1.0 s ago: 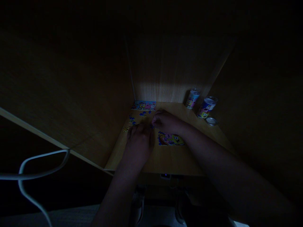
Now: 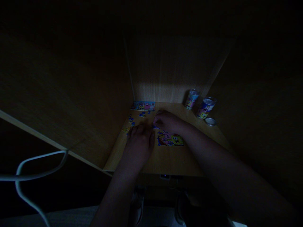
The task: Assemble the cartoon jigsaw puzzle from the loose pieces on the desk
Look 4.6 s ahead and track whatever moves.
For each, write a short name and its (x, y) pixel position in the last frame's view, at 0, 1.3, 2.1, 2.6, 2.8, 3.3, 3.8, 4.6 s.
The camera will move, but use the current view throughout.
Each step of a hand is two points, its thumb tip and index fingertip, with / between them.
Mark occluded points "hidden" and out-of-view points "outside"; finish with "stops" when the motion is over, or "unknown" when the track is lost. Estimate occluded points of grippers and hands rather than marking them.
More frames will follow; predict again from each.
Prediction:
blue jigsaw piece: (142, 114) (142, 114) (142, 114) (142, 114) (142, 114) (141, 119) (144, 120) (149, 122)
blue and yellow jigsaw piece: (154, 125) (159, 117) hidden hidden hidden hidden hidden hidden
left hand: (152, 134)/(154, 128) (160, 139)/(163, 139) (162, 142)/(164, 137) (152, 134)/(152, 135) (151, 134)/(152, 136) (150, 134)/(151, 132) (151, 135)/(148, 128) (155, 138)/(153, 133)
right hand: (155, 124)/(154, 126) (163, 119)/(163, 119) (155, 117)/(152, 118) (150, 122)/(143, 117) (148, 120)/(141, 113) (146, 120)/(139, 113) (146, 119)/(142, 112) (153, 119)/(147, 120)

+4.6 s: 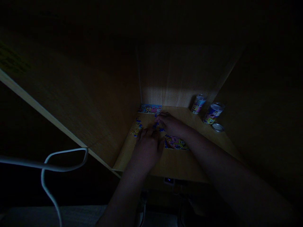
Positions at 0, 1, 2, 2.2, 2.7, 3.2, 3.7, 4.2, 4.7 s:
left hand: (162, 140)/(160, 135) (156, 136)/(156, 137) (158, 137)/(158, 136) (157, 137)/(156, 136) (156, 135)/(153, 132) (155, 136)/(152, 130) (155, 135)/(155, 132) (159, 138)/(159, 136) (159, 137)/(159, 137)
right hand: (160, 122)/(155, 123) (159, 124)/(153, 125) (156, 121)/(155, 122) (155, 122)/(155, 123) (161, 117)/(161, 117) (162, 121)/(161, 122) (157, 127)/(157, 128) stops

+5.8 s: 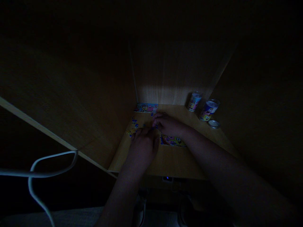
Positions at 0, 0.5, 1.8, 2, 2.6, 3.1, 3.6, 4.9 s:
right hand: (158, 125)/(153, 128) (160, 124)/(153, 126) (160, 124)/(154, 127) (159, 124)/(154, 127) (160, 123)/(155, 127) (161, 121)/(157, 125) (162, 122)/(159, 127) (160, 123)/(156, 128)

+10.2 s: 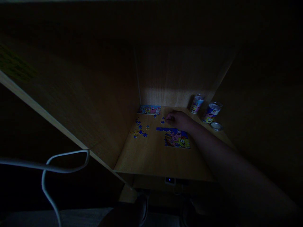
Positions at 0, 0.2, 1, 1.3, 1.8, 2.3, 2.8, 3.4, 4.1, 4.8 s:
dark blue jigsaw piece: (145, 134) (145, 134) hidden hidden hidden (155, 135) (158, 134) stops
right hand: (168, 121)/(166, 121) (168, 121)/(166, 121) (167, 120)/(166, 121) (167, 120)/(166, 121) (167, 120)/(166, 122) (166, 123)/(162, 126) (164, 129)/(160, 134) stops

